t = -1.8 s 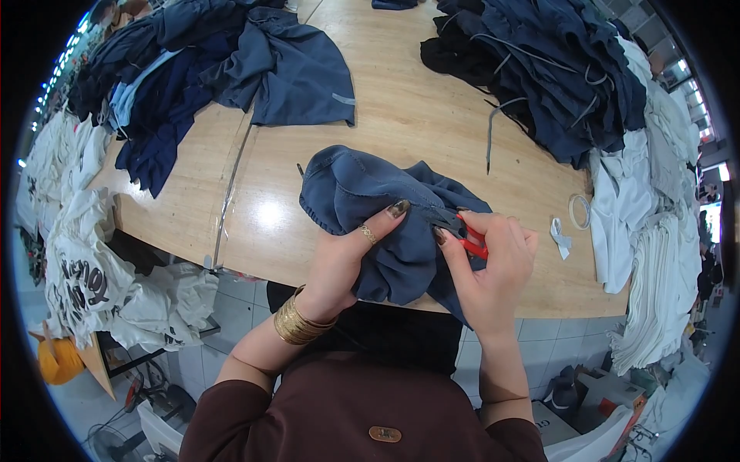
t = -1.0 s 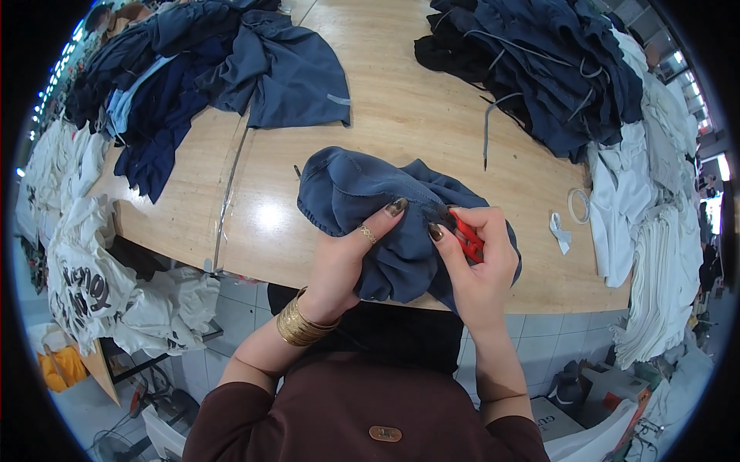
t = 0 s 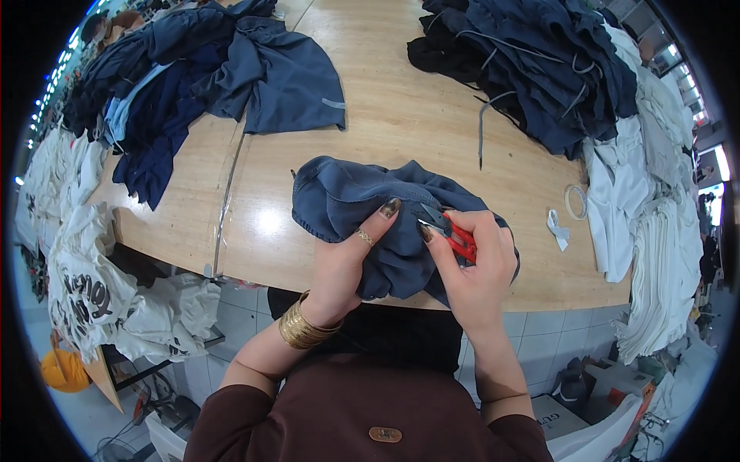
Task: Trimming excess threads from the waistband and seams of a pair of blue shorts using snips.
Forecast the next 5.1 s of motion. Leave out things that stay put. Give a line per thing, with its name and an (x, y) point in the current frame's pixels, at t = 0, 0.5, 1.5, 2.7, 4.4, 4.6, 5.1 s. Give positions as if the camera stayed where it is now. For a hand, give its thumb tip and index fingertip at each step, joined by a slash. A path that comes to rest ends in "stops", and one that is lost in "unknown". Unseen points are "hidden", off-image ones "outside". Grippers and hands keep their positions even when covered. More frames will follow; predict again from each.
red thread snips: (453, 237) (454, 236) (457, 233) (518, 219) (474, 229) (478, 239) (498, 225)
right hand: (429, 232)/(450, 223) (425, 231)/(447, 221) (435, 231)/(457, 219) (484, 206)/(493, 204) (449, 223)/(471, 211) (437, 234)/(466, 202) (465, 214)/(482, 203)

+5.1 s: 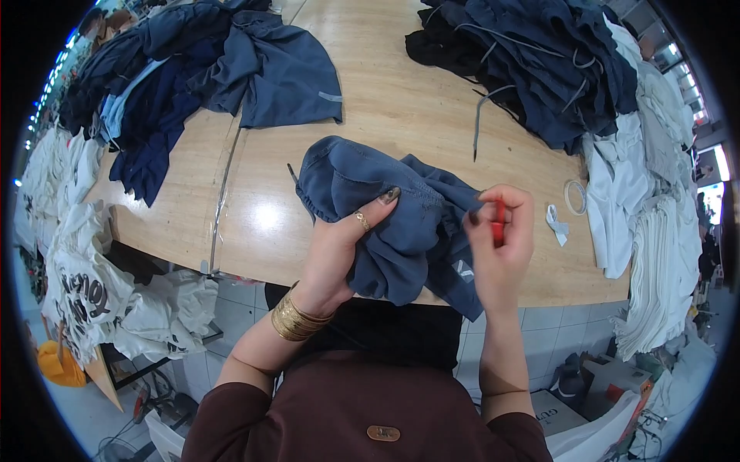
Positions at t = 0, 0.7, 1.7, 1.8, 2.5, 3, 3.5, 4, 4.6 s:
red thread snips: (498, 219) (466, 231) (469, 224) (468, 229) (506, 231) (469, 239) stops
right hand: (465, 207)/(482, 197) (439, 225)/(461, 220) (445, 216)/(461, 209) (433, 219)/(449, 201) (462, 217)/(479, 210) (444, 237)/(465, 228) (444, 233)/(466, 226) (442, 238)/(463, 231) (445, 237)/(467, 225)

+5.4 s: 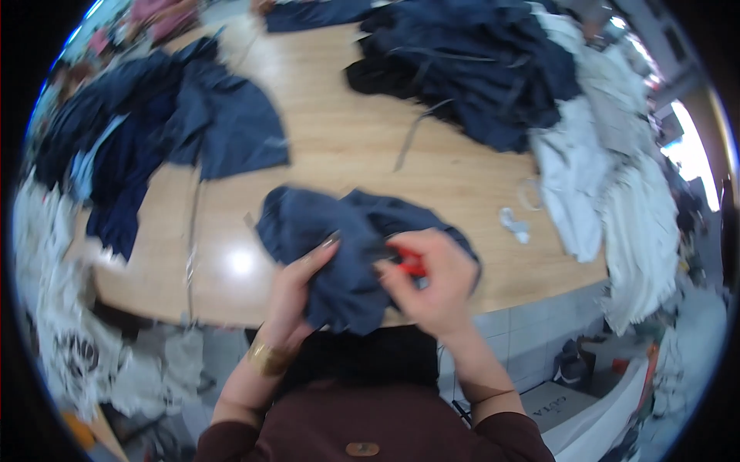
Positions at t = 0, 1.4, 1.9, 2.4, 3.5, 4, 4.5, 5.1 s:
blue shorts with drawstring: (353, 254) (369, 256) (340, 253) (340, 253) hidden (343, 254) stops
red thread snips: (405, 261) (372, 274) (437, 255) (417, 267) (417, 261) (411, 262) (411, 258) (421, 259)
left hand: (329, 243)/(340, 232) (317, 252)/(323, 233) (326, 236)/(337, 222) (323, 232)/(336, 220) unknown
right hand: (381, 263)/(395, 242) (372, 260)/(362, 250) (402, 253)/(412, 233) (391, 271)/(406, 256) (387, 259)/(401, 247) (392, 261)/(406, 249) (387, 254)/(403, 244) (395, 259)/(410, 248)

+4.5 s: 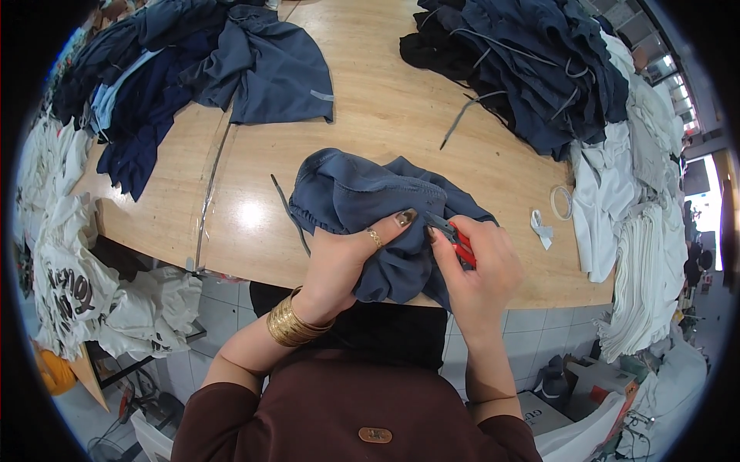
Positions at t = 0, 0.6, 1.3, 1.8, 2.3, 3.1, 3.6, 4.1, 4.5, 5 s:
red thread snips: (458, 241) (466, 245) (456, 246) (465, 246) (457, 240) (461, 252) (465, 230) (461, 240) (457, 238) (487, 229)
right hand: (434, 232)/(453, 225) (441, 239)/(458, 231) (433, 240)/(451, 231) (439, 237)/(456, 230) (434, 236)/(454, 225) (439, 231)/(442, 219) (441, 231)/(463, 214) (437, 239)/(462, 229) (432, 236)/(456, 229) (458, 222)/(480, 205)

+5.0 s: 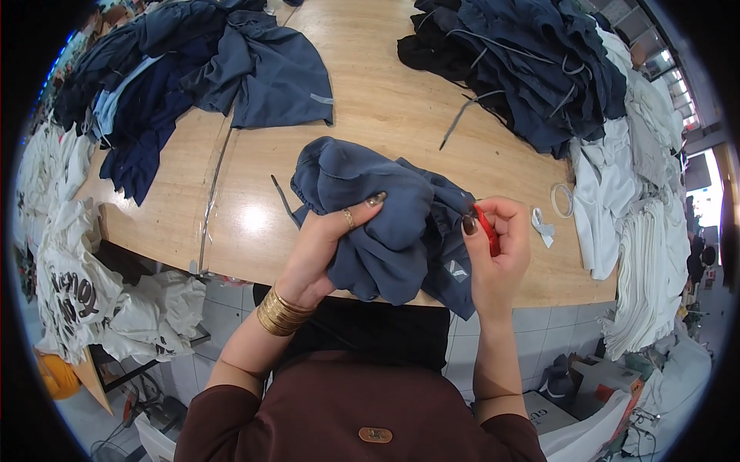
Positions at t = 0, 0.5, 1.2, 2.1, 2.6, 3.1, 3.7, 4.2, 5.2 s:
blue shorts with drawstring: (385, 222) (380, 221) (379, 226) (390, 236) (390, 231) (398, 240) (385, 238) (396, 228) (407, 228)
red thread snips: (486, 226) (470, 211) (520, 213) (442, 233) (427, 234) (400, 222) (381, 224) (406, 233) (408, 236)
left hand: (373, 201)/(383, 185) (341, 191)/(364, 181) (312, 191)/(335, 181) (355, 224)/(361, 210) (354, 219)/(360, 203) (367, 212)/(372, 197) (362, 232)/(357, 223) (352, 230)/(351, 225) (354, 215)/(358, 213)
right hand: (456, 221)/(478, 203) (432, 216)/(430, 201) (501, 228)/(503, 230) (405, 236)/(409, 212) (391, 238)/(394, 212) (396, 221)/(389, 212) (382, 216)/(374, 209) (390, 227)/(389, 217) (388, 235)/(408, 228)

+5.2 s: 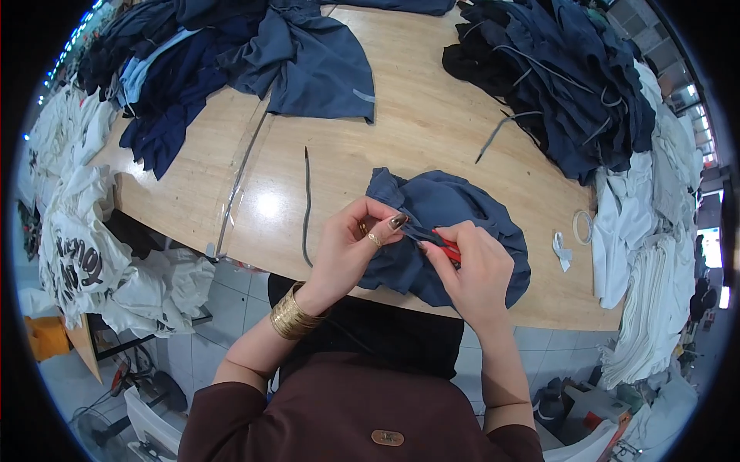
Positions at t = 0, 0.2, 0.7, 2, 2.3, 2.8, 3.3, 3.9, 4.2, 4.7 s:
red thread snips: (445, 247) (443, 247) (441, 244) (441, 246) (441, 246) (457, 237) (484, 243) (486, 249) (478, 258) (485, 255)
right hand: (426, 244)/(447, 239) (427, 245)/(447, 245) (425, 245)/(445, 243) (425, 243)/(445, 245) (426, 242)/(446, 244) (435, 232)/(442, 226) (452, 237)/(461, 244) (457, 251)/(485, 234) (461, 256)/(480, 244) (459, 248)/(479, 237)

